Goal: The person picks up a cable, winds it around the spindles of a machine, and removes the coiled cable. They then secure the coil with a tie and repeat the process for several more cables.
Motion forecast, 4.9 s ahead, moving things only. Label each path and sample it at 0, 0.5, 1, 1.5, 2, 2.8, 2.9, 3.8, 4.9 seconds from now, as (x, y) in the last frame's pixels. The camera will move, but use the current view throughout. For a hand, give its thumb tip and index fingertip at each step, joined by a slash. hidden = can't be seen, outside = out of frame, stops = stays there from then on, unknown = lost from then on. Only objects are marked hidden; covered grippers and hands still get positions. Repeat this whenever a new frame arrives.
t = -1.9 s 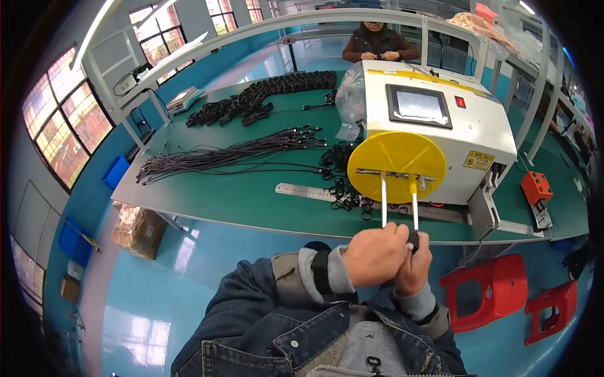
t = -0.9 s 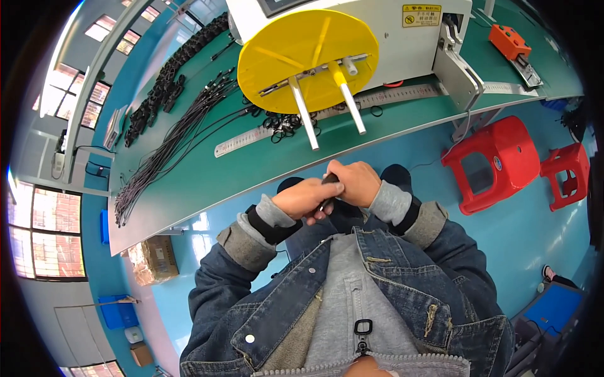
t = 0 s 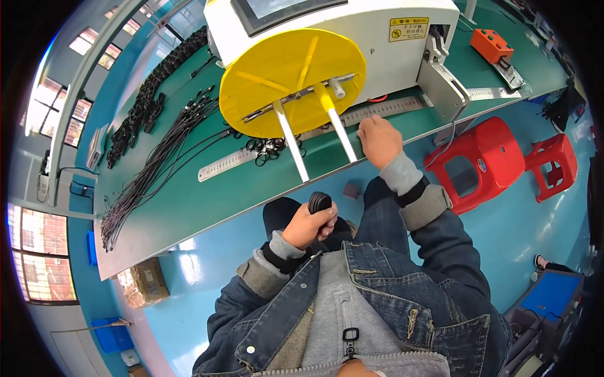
black cable: (319, 205) (306, 206) (308, 207) (306, 209) (314, 218) (320, 221) (319, 222) (136, 149) hidden
black elastic tie: (360, 133) (319, 200) (330, 196) (316, 203) hidden hidden hidden hidden hidden
left hand: (334, 213)/(333, 219) (312, 204)/(316, 205) (322, 211)/(323, 216) (313, 209)/(325, 210) (302, 192)/(326, 214) (313, 225)/(330, 222) (309, 228)/(327, 222) (152, 147)/(158, 151) (121, 186)/(126, 179)
right hand: (361, 128)/(365, 124) (316, 193)/(317, 200) (334, 215)/(324, 206) (325, 218)/(320, 205) (322, 209)/(322, 198) (331, 213)/(326, 208) (330, 213)/(325, 207) (336, 234)/(340, 229) (352, 203)/(354, 195)

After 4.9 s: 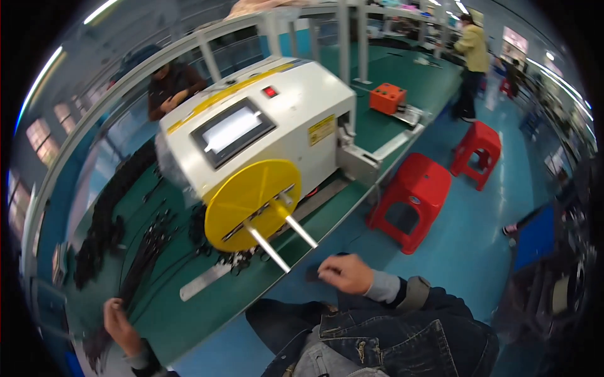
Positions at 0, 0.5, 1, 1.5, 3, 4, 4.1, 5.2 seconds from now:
black cable: (123, 303) (180, 354) (201, 314) (204, 304) (279, 233) (283, 233) (284, 234) (322, 292)
left hand: (113, 302)/(116, 296) (287, 338)/(283, 329) (260, 248)/(259, 241) (259, 232)/(257, 227) (277, 256)/(269, 243) (284, 249)/(262, 220) (284, 249)/(264, 220) (330, 298)/(315, 290)
right hand: (324, 279)/(323, 273) (332, 273)/(321, 267) (305, 220)/(305, 212) (297, 209)/(301, 205) (339, 253)/(341, 253) (290, 247)/(284, 201) (289, 247)/(283, 202) (322, 285)/(322, 277)

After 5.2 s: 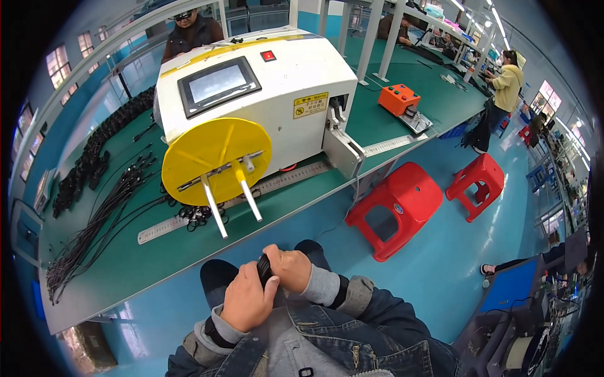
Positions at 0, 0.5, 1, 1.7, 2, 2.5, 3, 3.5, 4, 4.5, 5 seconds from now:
black cable: (264, 270) (261, 284) (266, 280) (268, 276) (262, 277) (261, 272) (226, 248) (231, 246) (257, 257) (242, 256) (252, 265)
black elastic tie: hidden hidden hidden hidden (253, 195) (247, 215) (242, 236) (247, 260) (255, 251) hidden hidden
left hand: (269, 278)/(257, 266) (259, 272)/(254, 279) (280, 291)/(278, 293) (280, 286)/(276, 297) (267, 253)/(280, 274) (274, 286)/(272, 284) (246, 254)/(242, 248) (250, 255)/(245, 247) (263, 265)/(254, 249) (265, 267)/(249, 235) (278, 286)/(275, 268)
right hand: (268, 263)/(269, 255) (263, 273)/(263, 265) (268, 281)/(268, 269) (268, 280)/(273, 270) (266, 263)/(271, 259) (267, 272)/(266, 259) (247, 234)/(249, 233) (264, 263)/(259, 265) (266, 271)/(256, 241) (266, 254)/(258, 250) (243, 265)/(254, 258)

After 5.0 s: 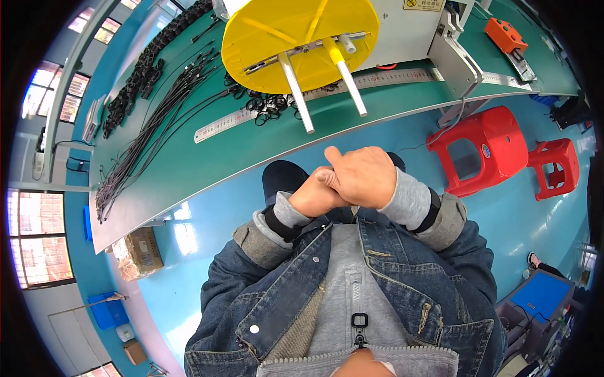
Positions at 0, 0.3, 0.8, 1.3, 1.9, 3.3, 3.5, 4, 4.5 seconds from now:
black cable: (332, 170) (337, 177) (336, 182) (346, 179) hidden hidden hidden hidden hidden
black cable: hidden hidden hidden hidden (144, 159) (136, 185) (165, 186) (187, 175) (205, 157)
left hand: (358, 201)/(359, 178) (338, 164)/(350, 168) (332, 161)/(351, 174) (351, 196)/(356, 188) (344, 186)/(339, 178) (175, 141)/(178, 130) (235, 149)/(238, 137) (264, 120)/(267, 106) (280, 81)/(280, 73)
right hand: (322, 169)/(336, 162) (330, 148)/(347, 158) (335, 148)/(344, 163) (341, 155)/(346, 160) (316, 172)/(333, 167) (369, 163)/(379, 130) (365, 144)/(391, 97) (384, 107)/(386, 92) (350, 65)/(356, 59)

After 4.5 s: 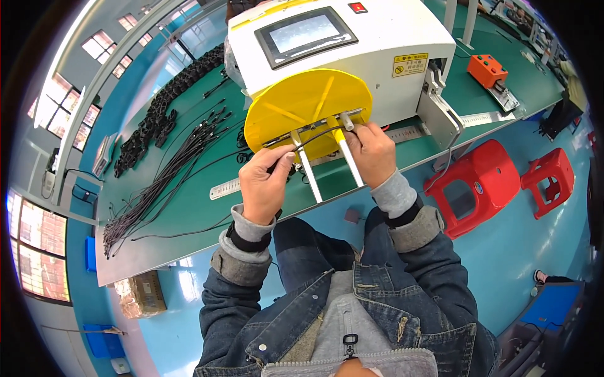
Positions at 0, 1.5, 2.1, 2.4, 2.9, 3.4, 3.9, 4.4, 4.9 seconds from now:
black cable: (226, 219) (316, 153) (330, 157) (333, 152) (331, 155) (347, 155) (337, 152) (331, 167) (356, 237)
left hand: (292, 157)/(291, 149) (287, 183)/(282, 171) (321, 173)/(324, 154) (336, 176)/(339, 160) (329, 171)/(309, 140) (331, 168)/(312, 135) (334, 167)/(319, 139) (333, 178)/(329, 169) (345, 238)/(346, 226)
right hand: (349, 137)/(353, 131) (384, 222)/(385, 222) (379, 210)/(379, 208) (348, 184)/(358, 172) (339, 171)/(356, 127) (339, 170)/(355, 118) (332, 171)/(349, 135) (332, 177)/(348, 158) (361, 227)/(362, 213)

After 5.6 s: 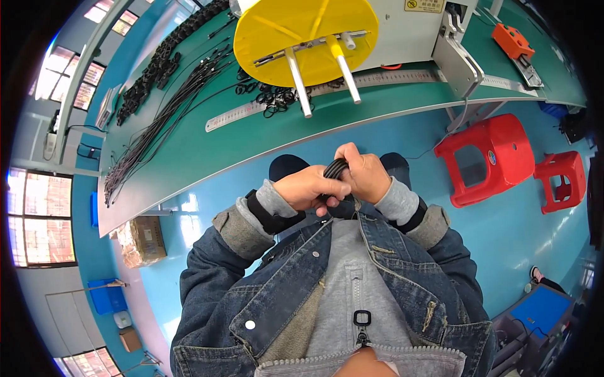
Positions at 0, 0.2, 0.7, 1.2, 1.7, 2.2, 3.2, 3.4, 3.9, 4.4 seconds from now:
black cable: (333, 173) (331, 173) (328, 181) (330, 184) (331, 182) (334, 184) (339, 183) (345, 185) (336, 181) (291, 156)
left hand: (343, 178)/(346, 189) (337, 194)/(343, 190) (321, 148)/(347, 190) (331, 165)/(348, 195) (336, 164)/(348, 193) (341, 174)/(344, 196) (355, 211)/(353, 204) (356, 204)/(351, 191) (338, 190)/(334, 174) (306, 160)/(305, 157)
right hand: (340, 167)/(341, 155) (339, 171)/(340, 157) (342, 175)/(339, 165) (351, 181)/(338, 173) (351, 187)/(344, 177) (363, 198)/(354, 183) (352, 184)/(348, 163) (351, 191)/(342, 163) (323, 184)/(331, 168) (319, 115)/(320, 110)

